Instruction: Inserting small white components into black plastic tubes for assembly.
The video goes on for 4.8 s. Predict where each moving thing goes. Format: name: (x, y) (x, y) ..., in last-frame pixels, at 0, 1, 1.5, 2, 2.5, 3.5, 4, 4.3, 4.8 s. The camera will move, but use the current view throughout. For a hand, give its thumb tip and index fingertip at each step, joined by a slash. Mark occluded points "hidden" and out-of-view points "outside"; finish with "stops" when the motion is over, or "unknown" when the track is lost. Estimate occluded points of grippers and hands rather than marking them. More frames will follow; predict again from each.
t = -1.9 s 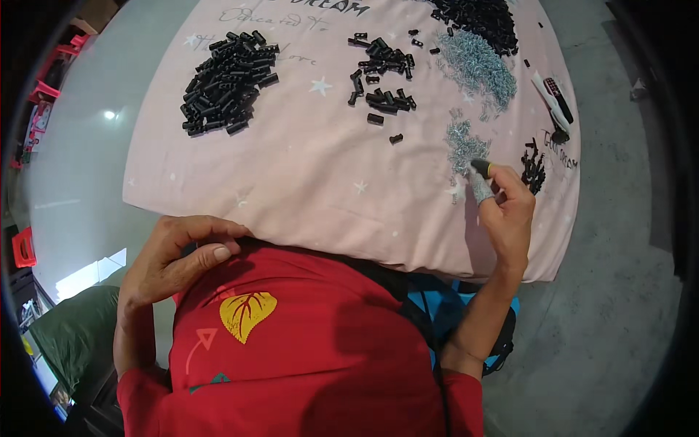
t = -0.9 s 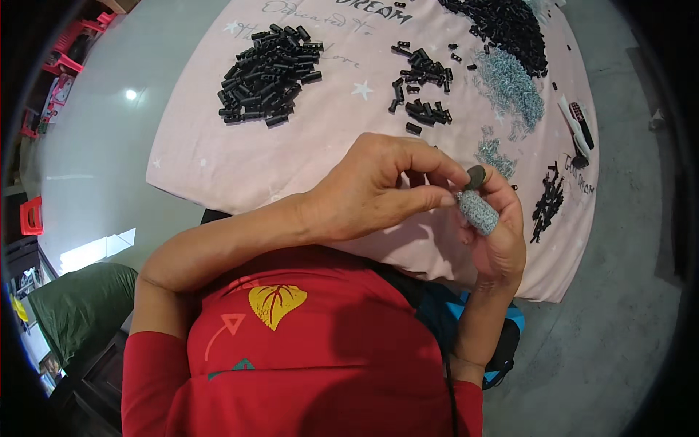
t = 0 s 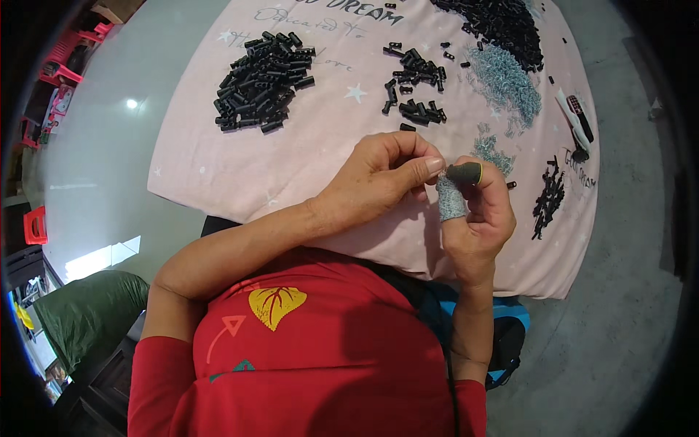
black plastic tube: (423, 149) (423, 149) (403, 125) (369, 104) (370, 106) (377, 118) (378, 124) stops
small silvery spring: (446, 169) (430, 141) (422, 129) (398, 100) (379, 107) (384, 114) (381, 122) (387, 122) hidden
left hand: (442, 166)/(442, 171) (410, 130)/(405, 122) (395, 136)/(394, 123) (360, 99)/(379, 93) (355, 103)/(366, 98) (370, 124)/(381, 114) (367, 132)/(373, 124) (368, 122)/(380, 122) (364, 124)/(382, 119)
right hand: (442, 185)/(453, 170) (448, 142)/(449, 140) (434, 138)/(437, 137) (410, 107)/(405, 98) (396, 121)/(395, 104) (410, 133)/(402, 109) (396, 133)/(393, 115) (400, 130)/(400, 114) (399, 135)/(394, 115)

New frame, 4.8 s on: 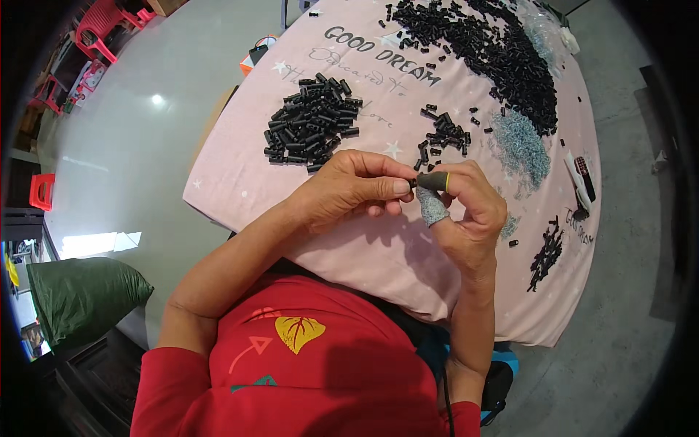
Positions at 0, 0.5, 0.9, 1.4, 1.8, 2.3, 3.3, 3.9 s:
black plastic tube: (412, 182) (387, 172) (395, 186) (398, 189) (402, 187) (404, 191) (399, 196) (404, 187)
small black plastic plunger: hidden hidden (422, 179) (422, 180) (421, 182) (413, 188) (403, 194) hidden
left hand: (401, 182)/(414, 178) (379, 176)/(387, 170) (392, 190)/(399, 184) (391, 194)/(399, 188) (394, 190)/(405, 186) (394, 196)/(404, 189) (393, 201)/(399, 194) (397, 188)/(401, 188)
right hand: (428, 195)/(428, 178) (440, 197)/(443, 189) (437, 196)/(431, 178) (417, 196)/(407, 177) (427, 190)/(424, 169) (422, 199)/(419, 178) (419, 200)/(410, 185) (416, 201)/(409, 172)

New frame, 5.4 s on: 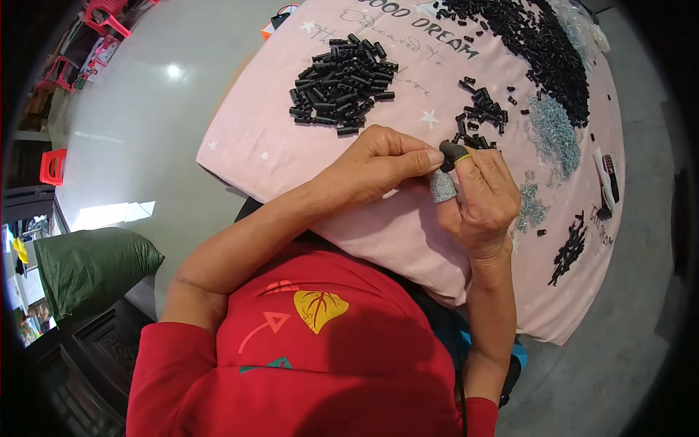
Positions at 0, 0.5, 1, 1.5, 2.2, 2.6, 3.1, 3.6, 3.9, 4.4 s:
small silvery spring: hidden hidden hidden hidden hidden hidden hidden (503, 165) (486, 170) (481, 172)
left hand: (437, 160)/(443, 175) (332, 85)/(329, 76) (313, 74)/(314, 50) (328, 46)/(333, 32) (435, 136)/(439, 122) (446, 178)/(469, 160) (460, 175)/(479, 159) (475, 169)/(479, 155) (451, 161)/(454, 151) (460, 175)/(466, 168)
right hand: (446, 169)/(453, 146) (488, 152)/(501, 150) (519, 175)/(520, 169) (536, 193)/(538, 188) (528, 209)/(530, 209) (528, 193)/(531, 185) (527, 188)/(524, 178) (513, 176)/(506, 161) (497, 181)/(489, 165) (488, 178)/(487, 158)

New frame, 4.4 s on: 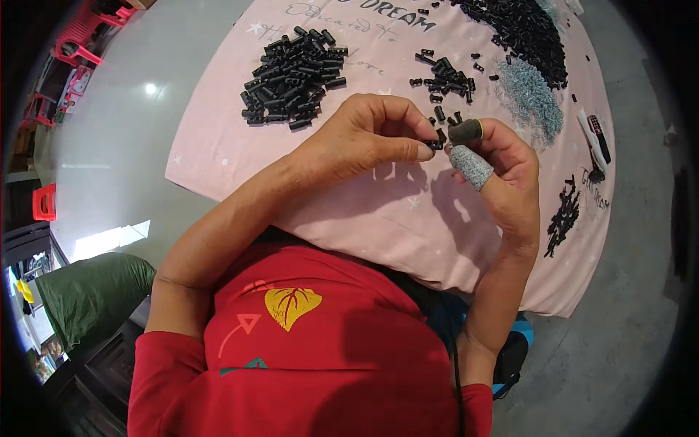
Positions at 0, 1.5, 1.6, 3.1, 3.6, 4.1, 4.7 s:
black plastic tube: (434, 144) (424, 134) (425, 136) (426, 144) (429, 141) (429, 136) (429, 132)
small silvery spring: (448, 145) (437, 136) (437, 137) hidden hidden hidden hidden
left hand: (424, 151)/(432, 143) (419, 142)/(429, 134) (420, 143)/(431, 135) (419, 151)/(424, 144) (421, 147)/(426, 140) (415, 139)/(424, 136) (413, 134)/(421, 132)
right hand: (456, 150)/(453, 130) (448, 146)/(446, 132) (449, 145)/(446, 131) (458, 158)/(444, 132) (454, 154)/(443, 126) (443, 153)/(438, 126) (426, 156)/(433, 112)

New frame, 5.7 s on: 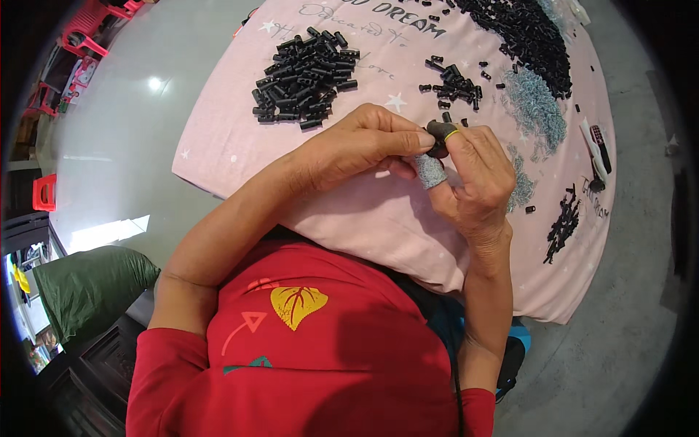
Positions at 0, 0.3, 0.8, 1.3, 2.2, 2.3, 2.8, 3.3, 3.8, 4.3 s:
black plastic tube: (438, 150) (440, 153) (285, 50) hidden hidden hidden hidden hidden hidden hidden
small silvery spring: hidden hidden hidden hidden hidden hidden hidden hidden (479, 155) (469, 134)
left hand: (427, 140)/(434, 154) (435, 143)/(440, 161) (281, 60)/(279, 53) (285, 71)/(286, 53) (412, 145)/(415, 134) (414, 145)/(417, 134) (414, 150)/(418, 136) (423, 148)/(432, 133) (469, 161)/(468, 160) (465, 131)/(456, 145)
right hand: (434, 157)/(442, 131) (438, 158)/(445, 137) (458, 145)/(464, 135) (477, 157)/(479, 144) (518, 179)/(521, 173) (512, 183)/(517, 179) (515, 179)/(517, 173) (494, 189)/(495, 183) (487, 157)/(487, 140) (475, 143)/(478, 121)

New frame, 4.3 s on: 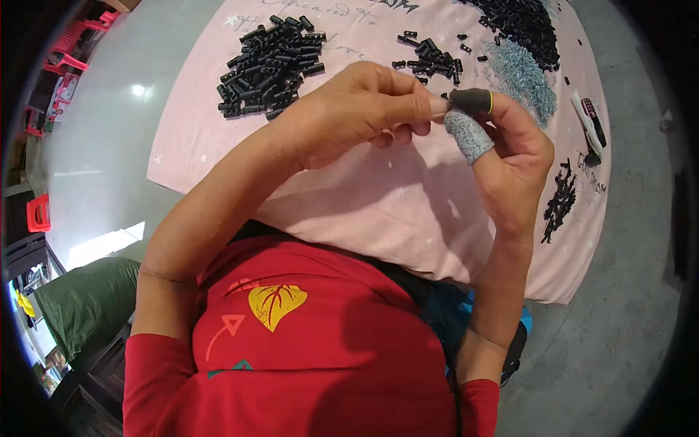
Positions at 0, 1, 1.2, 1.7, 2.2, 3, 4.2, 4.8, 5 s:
black plastic tube: hidden (425, 120) (427, 98) (427, 111) (431, 121) (396, 96) (412, 122) (411, 118) (414, 128)
small black plastic plunger: hidden hidden hidden hidden hidden (439, 107) (419, 121) (421, 115) (422, 122)
left hand: (443, 104)/(435, 121) (421, 125)/(429, 108) (424, 114)/(431, 96) (410, 101)/(423, 101) (421, 122)/(430, 117) (391, 102)/(400, 96) (402, 128)/(414, 122) (399, 124)/(413, 117) (401, 132)/(414, 124)
right hand: (456, 118)/(457, 94) (460, 118)/(457, 102) (459, 116)/(459, 99) (454, 123)/(459, 104) (447, 130)/(452, 108) (453, 132)/(453, 114) (429, 131)/(421, 108) (433, 129)/(427, 103) (434, 138)/(425, 107)

